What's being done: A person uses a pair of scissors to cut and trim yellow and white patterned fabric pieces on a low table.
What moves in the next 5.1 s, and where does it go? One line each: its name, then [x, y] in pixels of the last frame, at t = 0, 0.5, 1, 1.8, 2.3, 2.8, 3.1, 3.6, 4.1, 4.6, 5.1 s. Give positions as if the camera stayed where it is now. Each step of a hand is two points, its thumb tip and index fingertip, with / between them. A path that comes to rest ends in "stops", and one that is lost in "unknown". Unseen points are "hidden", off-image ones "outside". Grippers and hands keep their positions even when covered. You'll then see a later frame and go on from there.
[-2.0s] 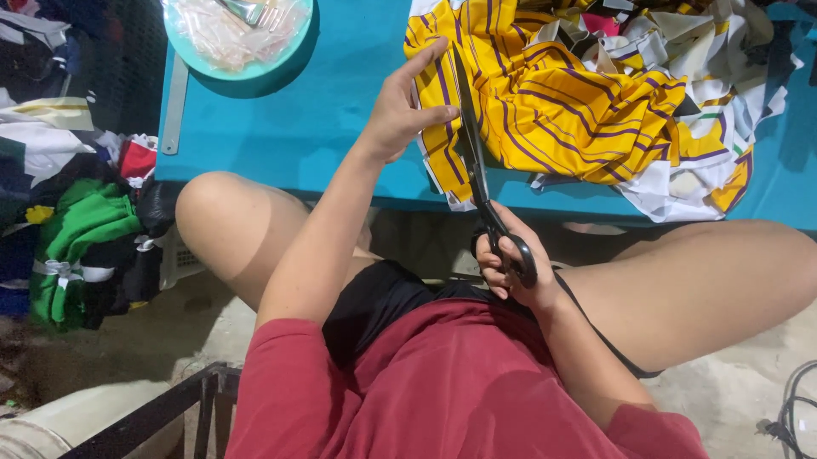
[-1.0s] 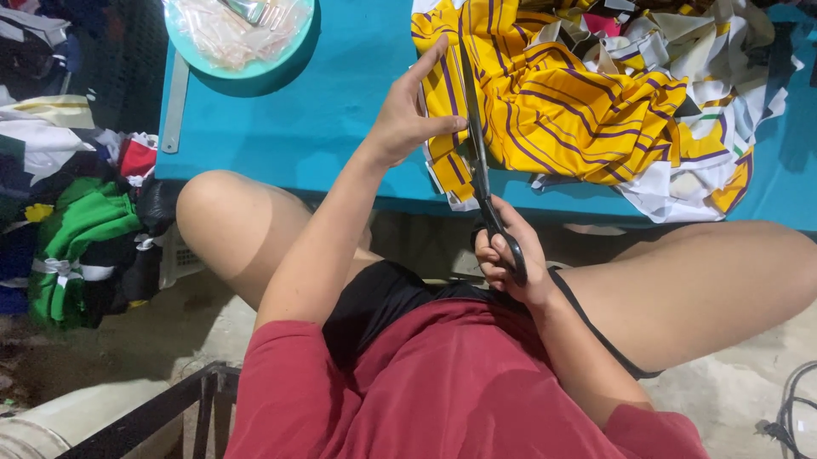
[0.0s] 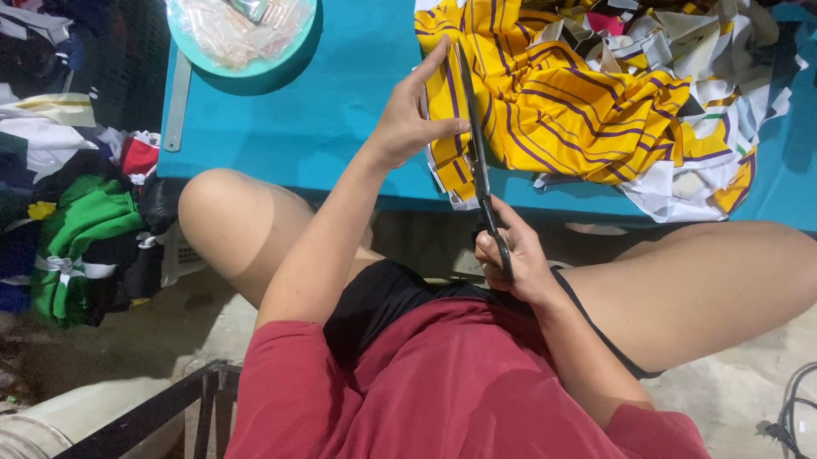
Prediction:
large black scissors: [481, 176] [573, 146] [557, 77] [582, 65] [577, 58] [542, 91] [564, 63] [517, 73] [517, 79] [617, 45] [576, 51]
yellow fabric with purple stripes: [549, 102] [536, 101] [527, 102] [527, 90] [530, 89] [528, 106] stops
left hand: [468, 121]/[454, 46] [422, 67]/[410, 40] [438, 90]/[438, 70] [433, 94]/[429, 61] [479, 131]/[478, 73] [451, 104]/[441, 65] [455, 108]/[446, 71] [458, 112]/[451, 76] [456, 114]/[451, 82] [465, 127]/[469, 85] [444, 119]/[459, 91]
right hand: [483, 238]/[478, 196] [569, 221]/[579, 150] [552, 142]/[585, 80] [579, 127]/[602, 75] [552, 116]/[591, 70] [546, 152]/[558, 114] [546, 127]/[570, 80] [504, 126]/[528, 90] [505, 131]/[529, 95] [579, 94]/[624, 55] [550, 108]/[585, 67]

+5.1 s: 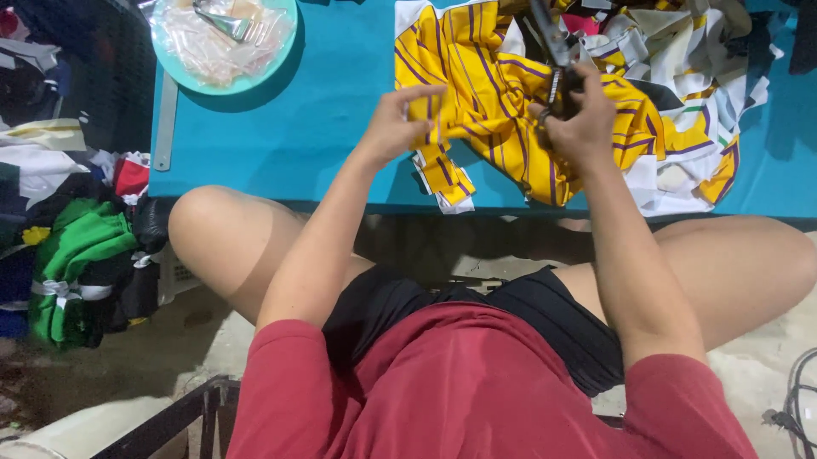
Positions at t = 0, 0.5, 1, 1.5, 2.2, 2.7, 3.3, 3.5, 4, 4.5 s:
large black scissors: [557, 54] [543, 50] [663, 67] [544, 98] [558, 127] [499, 209] [477, 189] stops
yellow fabric with purple stripes: [513, 108] [518, 109] [538, 102] [537, 104] stops
left hand: [430, 124]/[445, 96] [436, 109]/[445, 85] [444, 135]/[454, 131] [439, 110]/[456, 103] [442, 90]/[450, 68] [450, 100]/[446, 54] [456, 123]/[443, 53] [460, 126]/[446, 53] stops
right hand: [534, 110]/[566, 68] [547, 103]/[563, 58] [614, 92]/[654, 55] [525, 146]/[541, 111] [571, 186]/[540, 148] [529, 257]/[492, 222] [493, 241]/[468, 203] [486, 238]/[468, 195] [479, 242]/[467, 198] [473, 240]/[467, 200]

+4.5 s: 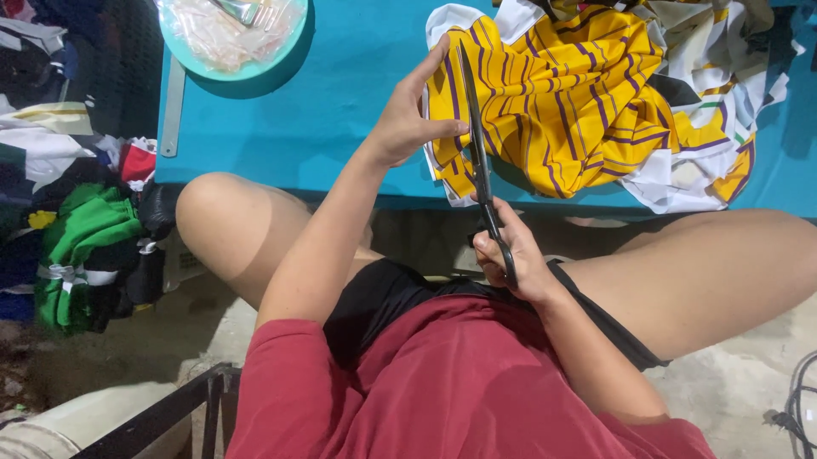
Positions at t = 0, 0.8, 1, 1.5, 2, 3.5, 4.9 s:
large black scissors: [483, 179] [481, 177] [483, 177] [479, 178] [480, 180] [568, 86] [613, 140]
yellow fabric with purple stripes: [551, 102] [549, 103] [548, 103] [546, 106] [547, 106] [539, 115] [539, 114]
left hand: [468, 125]/[456, 46] [459, 111]/[451, 42] [468, 121]/[454, 43] [466, 120]/[451, 39] [467, 124]/[454, 40] [439, 134]/[438, 113] [441, 151]/[442, 122]
right hand: [478, 237]/[472, 196] [480, 241]/[472, 196] [484, 239]/[472, 189] [481, 243]/[471, 190] [472, 238]/[472, 190] [580, 137]/[586, 91] [622, 22]/[627, 17]

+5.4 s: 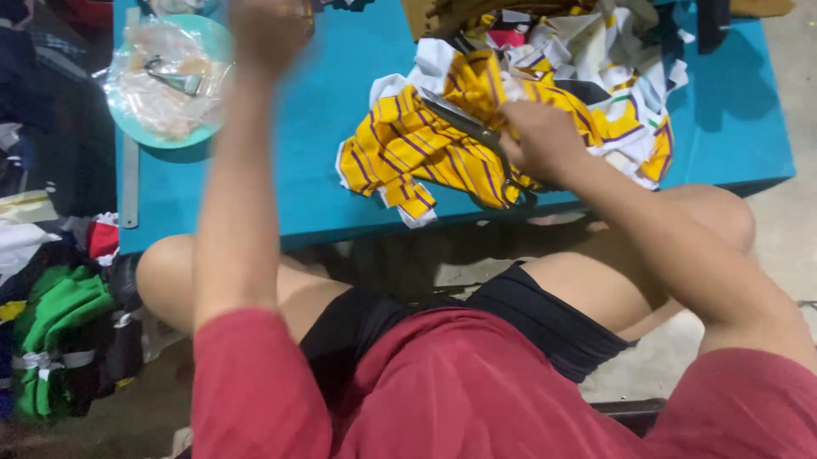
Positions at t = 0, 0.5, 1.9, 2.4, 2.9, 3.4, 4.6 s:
large black scissors: [483, 133] [483, 133] [483, 133] [483, 133] [473, 117] [477, 78] [397, 149]
yellow fabric with purple stripes: [466, 140] [482, 145] [478, 135] [478, 123] [477, 115] [478, 117] [486, 110]
left hand: [307, 6]/[312, 6] [419, 91]/[420, 89] [395, 145]/[388, 114] [350, 106]/[343, 89] [393, 161]/[389, 156] [392, 158]/[387, 156] [367, 119]/[380, 135]
right hand: [510, 128]/[505, 115] [574, 145]/[594, 92] [496, 114]/[487, 71] [529, 50]/[527, 30] [484, 135]/[488, 98] [503, 103]/[507, 76] [460, 190]/[453, 145]

